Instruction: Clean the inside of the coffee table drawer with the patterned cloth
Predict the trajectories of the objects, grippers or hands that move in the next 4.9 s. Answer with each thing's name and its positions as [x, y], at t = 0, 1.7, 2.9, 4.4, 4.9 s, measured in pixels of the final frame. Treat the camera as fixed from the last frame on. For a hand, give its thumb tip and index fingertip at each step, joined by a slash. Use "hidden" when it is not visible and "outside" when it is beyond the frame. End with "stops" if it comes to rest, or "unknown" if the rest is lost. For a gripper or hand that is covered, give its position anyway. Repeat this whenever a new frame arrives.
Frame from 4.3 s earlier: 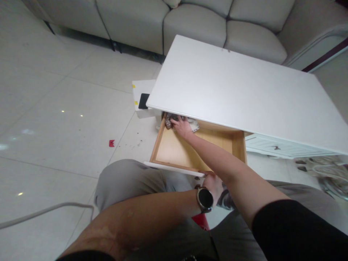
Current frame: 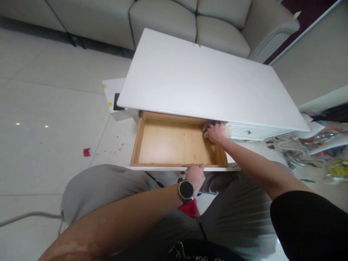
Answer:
purple and cream patterned cloth: [215, 130] [214, 154] [147, 153] [162, 146] [182, 137]
left hand: [198, 174]/[198, 176] [208, 183]/[206, 183] [204, 187]/[202, 191] [203, 185]/[205, 184] [212, 187]/[209, 186]
right hand: [209, 133]/[209, 130] [220, 164]/[217, 161] [142, 164]/[140, 161] [158, 140]/[160, 139] unknown

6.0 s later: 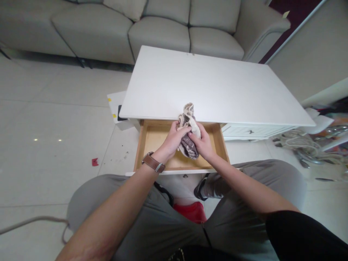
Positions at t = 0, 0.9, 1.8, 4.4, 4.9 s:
purple and cream patterned cloth: [189, 133] [190, 133] [204, 128] [179, 130] [181, 130]
left hand: [190, 128]/[185, 123] [184, 128]/[186, 129] [179, 126]/[172, 115] [184, 119]/[188, 116] unknown
right hand: [188, 133]/[190, 122] [193, 137]/[200, 122] [213, 123]/[216, 115] unknown

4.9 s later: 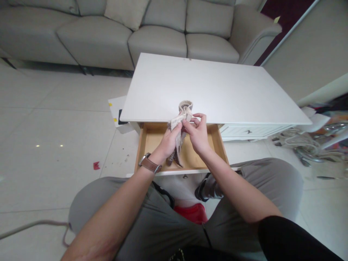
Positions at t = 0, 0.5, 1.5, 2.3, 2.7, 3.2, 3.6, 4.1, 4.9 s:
purple and cream patterned cloth: [179, 131] [181, 131] [172, 125] [164, 121] [173, 126] [182, 137] [187, 136] [187, 140] [190, 150]
right hand: [182, 119]/[188, 118] [198, 110]/[198, 116] [174, 143]/[175, 139] [170, 153]/[170, 156] [180, 140]/[189, 122] [192, 125]/[187, 124] [195, 129]/[200, 114] [196, 134]/[194, 127] [190, 160]/[183, 147]

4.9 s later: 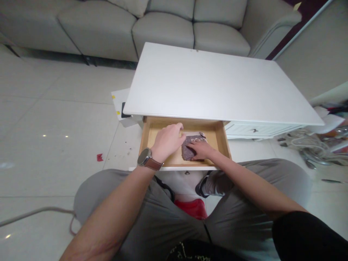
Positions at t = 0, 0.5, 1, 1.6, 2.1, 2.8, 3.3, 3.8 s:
purple and cream patterned cloth: [193, 146] [182, 145] [167, 146] [210, 150] [203, 145] [156, 159] [195, 154] [226, 151]
left hand: [183, 134]/[184, 132] [200, 171]/[202, 167] unknown
right hand: [193, 157]/[186, 143] [183, 149]/[174, 143] [169, 150]/[160, 149] [211, 159]/[202, 146] [202, 152]/[197, 143] [159, 160]/[149, 164] unknown

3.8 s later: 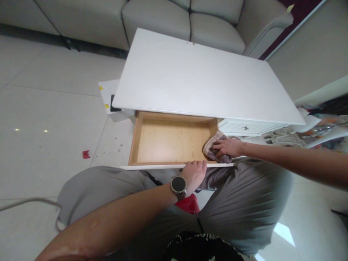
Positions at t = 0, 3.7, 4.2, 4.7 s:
purple and cream patterned cloth: [219, 148] [149, 145] [150, 144] [161, 127]
right hand: [223, 152]/[213, 147] [146, 151]/[142, 150] [145, 148]/[144, 149] [162, 133]/[154, 127]

